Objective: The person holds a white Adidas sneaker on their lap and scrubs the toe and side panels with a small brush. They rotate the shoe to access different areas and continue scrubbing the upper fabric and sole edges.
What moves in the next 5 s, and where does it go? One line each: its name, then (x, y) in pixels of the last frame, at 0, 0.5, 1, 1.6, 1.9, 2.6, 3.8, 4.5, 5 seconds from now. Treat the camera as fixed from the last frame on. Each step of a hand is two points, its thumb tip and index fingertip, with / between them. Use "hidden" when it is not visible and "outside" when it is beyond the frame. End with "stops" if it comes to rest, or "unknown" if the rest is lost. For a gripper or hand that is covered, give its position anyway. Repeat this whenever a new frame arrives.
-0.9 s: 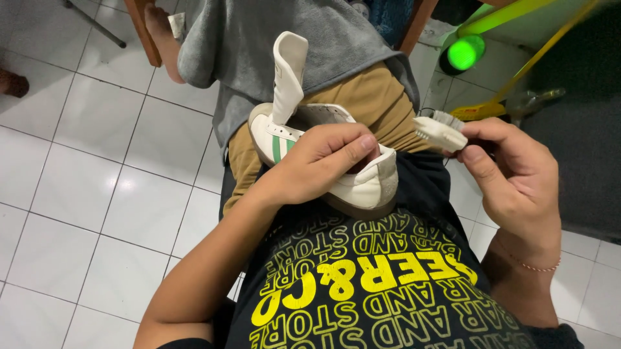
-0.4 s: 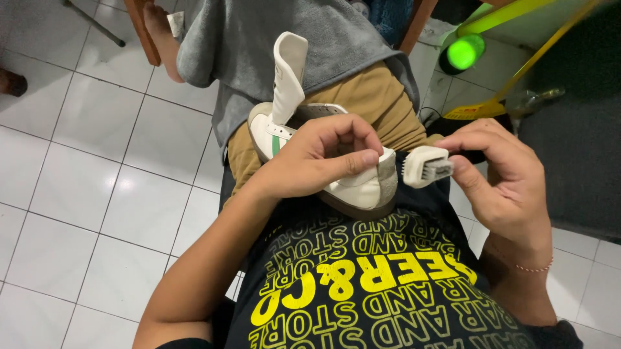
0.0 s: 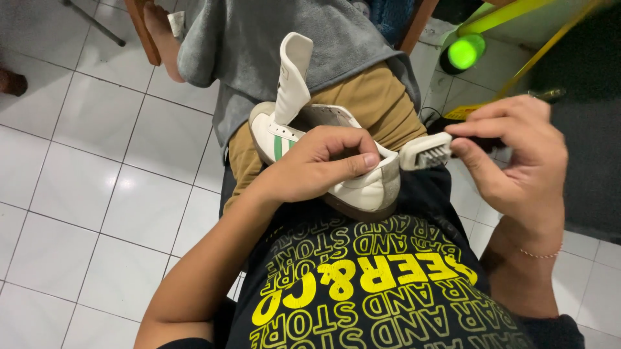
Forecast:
small white scrub brush: (427, 152) (416, 171) (397, 190) (418, 174) (403, 188) (396, 202) (398, 206) (416, 187) (413, 196)
right hand: (448, 141)/(453, 129) (441, 153)/(442, 145) (416, 173)/(416, 165) (437, 154)/(441, 150) (421, 171)/(422, 163) (414, 182)/(412, 175) (416, 190)/(415, 179) (434, 169)/(437, 162) (430, 177)/(429, 168)

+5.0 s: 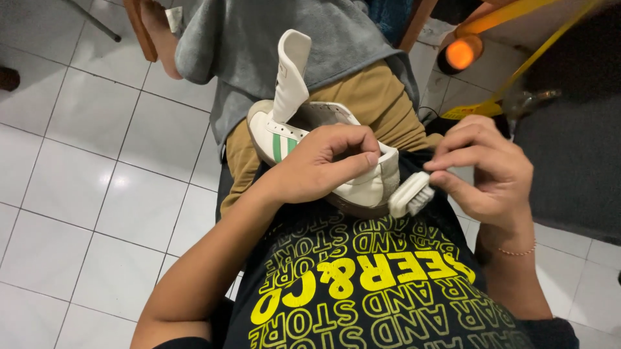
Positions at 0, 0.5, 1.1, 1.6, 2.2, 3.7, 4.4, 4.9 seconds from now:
white sneaker with green stripes: (321, 148) (321, 149) (320, 151) (320, 150) (320, 149) (321, 151) (343, 160) (340, 157)
small white scrub brush: (411, 195) (398, 202) (420, 173) (423, 180) (403, 187) (458, 139) (433, 143) (431, 143)
left hand: (378, 157)/(366, 171) (377, 158)/(366, 171) (376, 158)/(365, 173) (375, 156)/(362, 171) (376, 156)/(366, 171) (321, 241)/(333, 179) (383, 172)/(382, 151) (369, 148)/(382, 150)
right hand: (428, 176)/(428, 167) (413, 183)/(412, 175) (433, 155)/(437, 150) (439, 161)/(445, 156) (422, 172)/(426, 162) (478, 127)/(478, 125) (460, 129)/(471, 135) (456, 128)/(467, 136)

